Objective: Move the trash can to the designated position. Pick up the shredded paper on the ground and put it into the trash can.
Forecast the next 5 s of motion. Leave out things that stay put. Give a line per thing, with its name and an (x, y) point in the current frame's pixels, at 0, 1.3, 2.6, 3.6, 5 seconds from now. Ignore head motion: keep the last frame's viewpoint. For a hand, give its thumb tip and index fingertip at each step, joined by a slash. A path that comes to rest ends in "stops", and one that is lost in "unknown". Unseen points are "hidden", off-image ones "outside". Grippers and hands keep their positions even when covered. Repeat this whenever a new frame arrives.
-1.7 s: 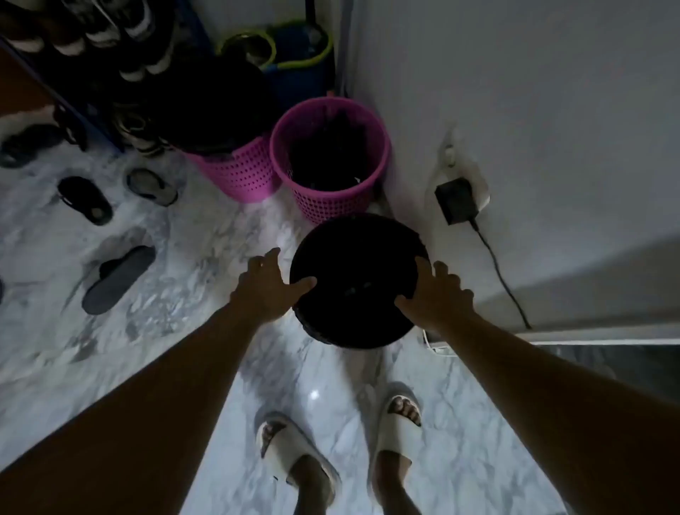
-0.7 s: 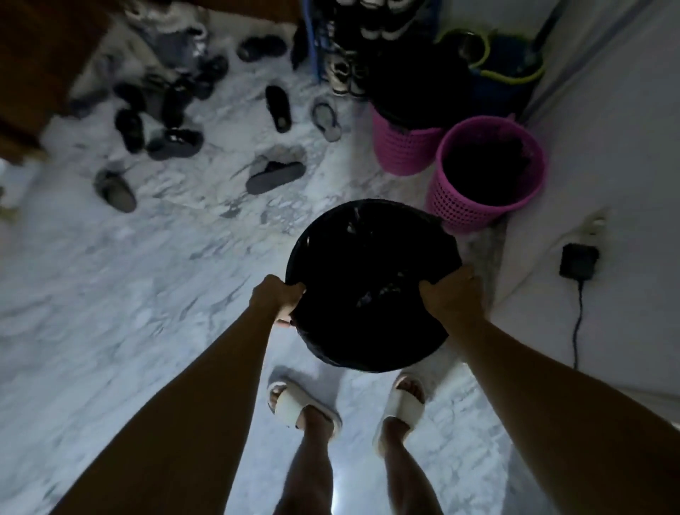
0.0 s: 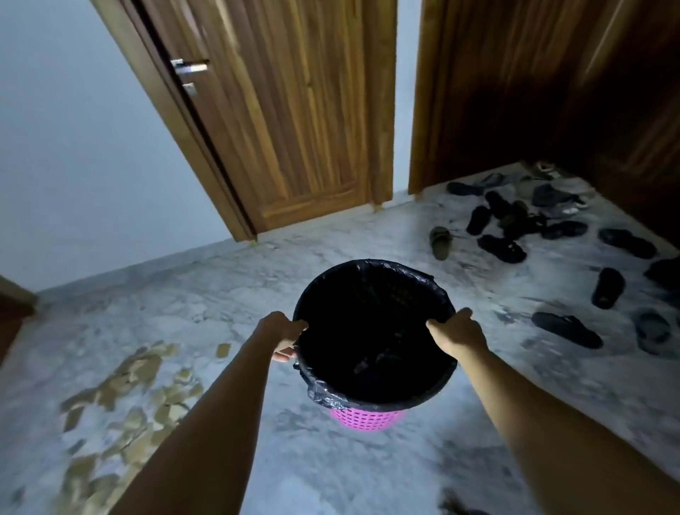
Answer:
pink trash can with black liner: (374, 338) (299, 281) (220, 299) hidden hidden
left hand: (306, 322)/(293, 337) (274, 289)/(271, 294) outside outside outside
right hand: (426, 320)/(459, 319) (315, 277)/(332, 270) (98, 460)/(86, 446) outside outside

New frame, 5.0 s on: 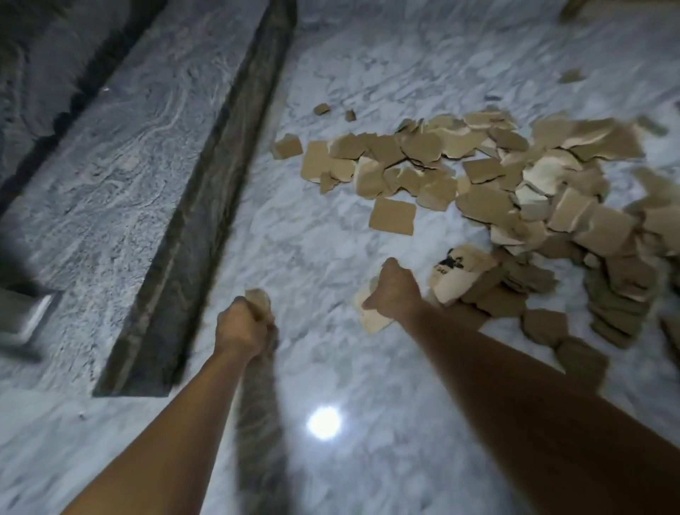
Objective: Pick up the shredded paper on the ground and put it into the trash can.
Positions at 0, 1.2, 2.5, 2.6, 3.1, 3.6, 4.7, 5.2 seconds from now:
bunch of torn cardboard scraps: (258, 307) (457, 252) (456, 306) (455, 307) (474, 259) (531, 298) (447, 267) (664, 285)
bunch of torn cardboard scraps: (371, 306) (583, 324) (481, 305) (479, 306) (562, 307) (603, 372) (520, 308) outside
left hand: (266, 319)/(253, 315) (466, 259)/(456, 244) (445, 315)/(448, 286) (446, 313)/(446, 280) (466, 278)/(469, 262) (502, 319)/(510, 284) (442, 289)/(439, 275) (646, 310)/(635, 287)
right hand: (364, 306)/(383, 274) (566, 328)/(592, 319) (512, 304)/(486, 277) (512, 302)/(484, 272) (554, 310)/(560, 298) (588, 379)/(604, 349) (514, 315)/(529, 287) outside

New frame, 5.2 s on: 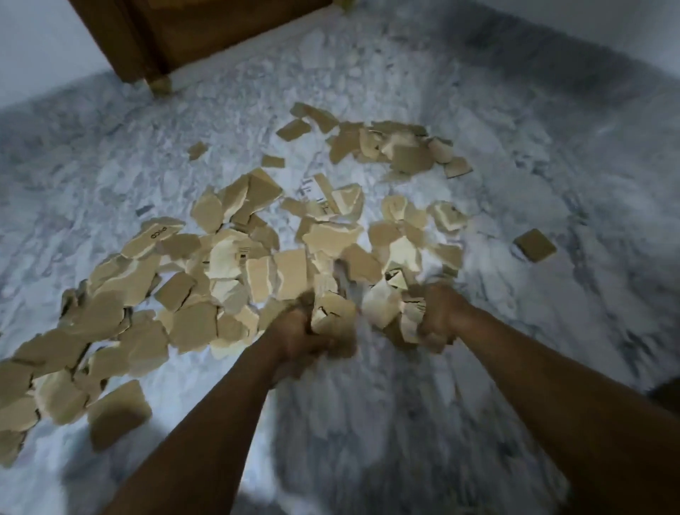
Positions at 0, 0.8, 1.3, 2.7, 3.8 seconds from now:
bunch of torn cardboard scraps: (330, 316) (391, 286) (385, 308) (459, 250) (430, 232)
bunch of torn cardboard scraps: (409, 316) (458, 294) (459, 286) (539, 246) (453, 213)
left hand: (333, 344)/(324, 321) (393, 304)/(386, 277) (391, 326)/(391, 299) (454, 261)/(445, 249) (438, 247)/(426, 226)
right hand: (418, 329)/(417, 304) (456, 302)/(466, 295) (454, 287)/(467, 268) (532, 254)/(547, 248) (441, 215)/(459, 204)

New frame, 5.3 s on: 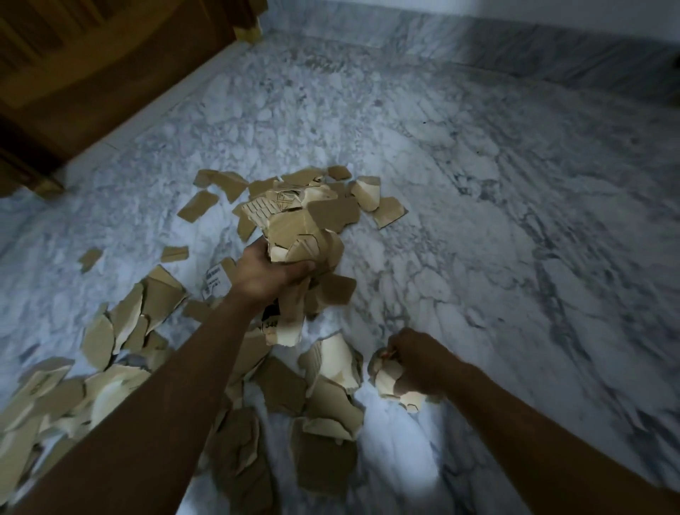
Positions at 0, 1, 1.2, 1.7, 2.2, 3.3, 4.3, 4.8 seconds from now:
bunch of torn cardboard scraps: (297, 244) (309, 277) (366, 240) hidden hidden hidden hidden hidden
bunch of torn cardboard scraps: (395, 380) (376, 315) (460, 282) hidden hidden hidden hidden hidden
handful of brown cardboard pieces: hidden hidden hidden hidden hidden hidden (323, 375) (344, 372)
handful of curled cardboard pieces: hidden hidden hidden hidden hidden hidden (354, 399) (419, 436)
left hand: (315, 264)/(292, 243) (337, 289)/(312, 276) (412, 236)/(369, 231) unknown
right hand: (394, 389)/(390, 350) (351, 303)/(367, 286) (437, 259)/(423, 259) unknown

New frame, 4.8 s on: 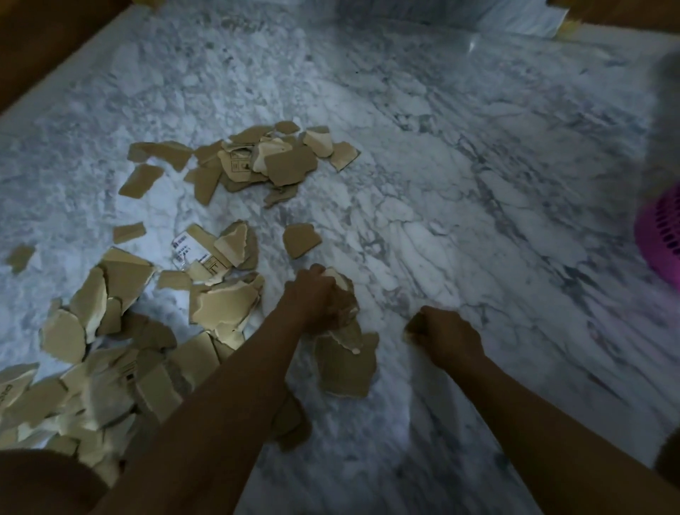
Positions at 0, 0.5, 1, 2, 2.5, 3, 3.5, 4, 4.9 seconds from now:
handful of brown cardboard pieces: (338, 297) (279, 296) (265, 298) (346, 305) (327, 287) (289, 296) (226, 250) (251, 237) (267, 199)
handful of curled cardboard pieces: (414, 329) (350, 298) (303, 293) (401, 304) (362, 322) (343, 320) (295, 237) (292, 233) (307, 165)
left hand: (337, 311)/(328, 289) (288, 288)/(273, 270) (275, 307)/(258, 303) (344, 305)/(341, 287) (326, 295)/(320, 271) (282, 312)/(272, 304) (232, 266)/(220, 271) (256, 248)/(243, 242) (268, 212)/(260, 210)
right hand: (417, 333)/(414, 328) (345, 310)/(356, 294) (305, 302)/(305, 287) (413, 311)/(411, 306) (378, 339)/(380, 316) (361, 346)/(350, 285) (292, 250)/(307, 235) (294, 242)/(293, 223) (309, 176)/(297, 153)

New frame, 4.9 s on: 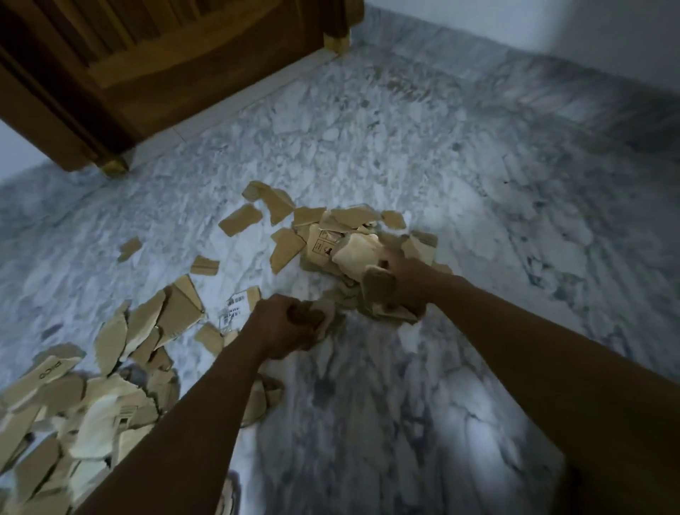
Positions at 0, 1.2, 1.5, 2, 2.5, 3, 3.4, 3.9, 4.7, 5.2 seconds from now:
handful of brown cardboard pieces: (317, 319) (427, 243) (390, 215) (350, 224) (354, 216) (365, 210) (315, 215) (305, 233) (344, 254) (318, 278)
handful of curled cardboard pieces: (382, 291) (499, 277) (448, 265) (426, 240) (419, 261) (443, 253) (365, 249) (374, 245) (414, 232) (366, 229)
left hand: (310, 333)/(305, 323) (423, 253)/(417, 235) (394, 226)/(390, 201) (352, 237)/(342, 228) (351, 227)/(343, 220) (368, 213)/(356, 212) (324, 226)/(312, 222) (310, 239)/(303, 238) (344, 265)/(333, 243) (317, 274)/(311, 267)
right hand: (377, 306)/(379, 269) (496, 289)/(511, 290) (436, 279)/(458, 276) (422, 252)/(435, 242) (423, 273)/(424, 253) (450, 261)/(457, 250) (366, 265)/(369, 243) (377, 258)/(374, 228) (410, 248)/(417, 235) (371, 236)/(378, 224)

